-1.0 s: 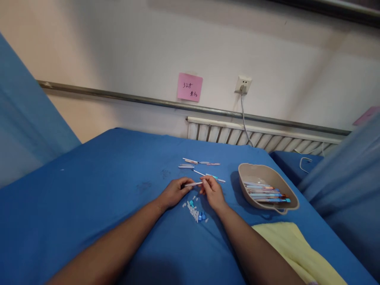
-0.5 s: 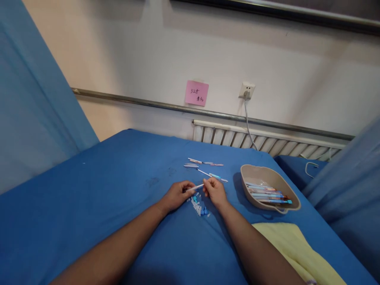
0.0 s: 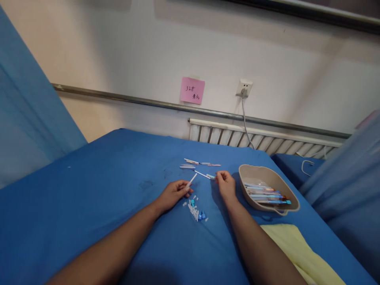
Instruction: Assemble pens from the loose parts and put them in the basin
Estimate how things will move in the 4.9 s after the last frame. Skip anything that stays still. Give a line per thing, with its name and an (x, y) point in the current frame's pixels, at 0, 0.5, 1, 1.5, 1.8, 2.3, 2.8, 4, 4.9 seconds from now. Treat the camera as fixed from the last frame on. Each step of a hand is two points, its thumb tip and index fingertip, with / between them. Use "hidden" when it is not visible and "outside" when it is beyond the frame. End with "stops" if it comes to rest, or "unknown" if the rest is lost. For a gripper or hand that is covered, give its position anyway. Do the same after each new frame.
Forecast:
white pen barrel: (191, 181) (183, 176) (190, 181) (189, 185) (189, 189) (184, 190) (185, 185) (187, 186) (191, 183)
teal and white pen cap: (211, 177) (211, 179) (207, 178) (206, 182) (200, 187) (198, 189) (198, 186) (198, 187) (206, 184)
left hand: (192, 188)/(192, 187) (185, 179)/(189, 180) (189, 187)/(191, 186) (188, 189)/(193, 187) (189, 192)/(196, 190) (189, 190)/(190, 183) (187, 187)/(185, 182) (188, 185)/(188, 182) (186, 183)/(185, 185)
right hand: (218, 173)/(215, 175) (213, 180)/(211, 177) (208, 179)/(205, 178) (205, 182)/(203, 182) (199, 188)/(195, 188) (194, 189)/(191, 189) (194, 186)/(192, 187) (196, 187)/(192, 187) (200, 185)/(198, 185)

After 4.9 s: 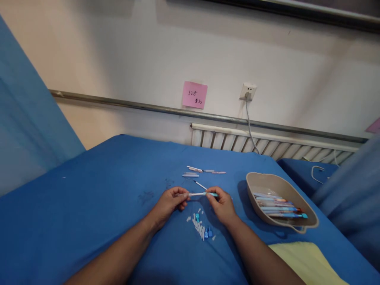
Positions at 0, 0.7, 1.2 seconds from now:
white pen barrel: (197, 195) (187, 183) (190, 183)
teal and white pen cap: (212, 195) (209, 201) (209, 208)
left hand: (191, 195)/(189, 197) (185, 190)/(183, 189) (187, 190)/(185, 190)
right hand: (206, 196)/(204, 196) (207, 201)/(206, 201) (222, 195)/(221, 192)

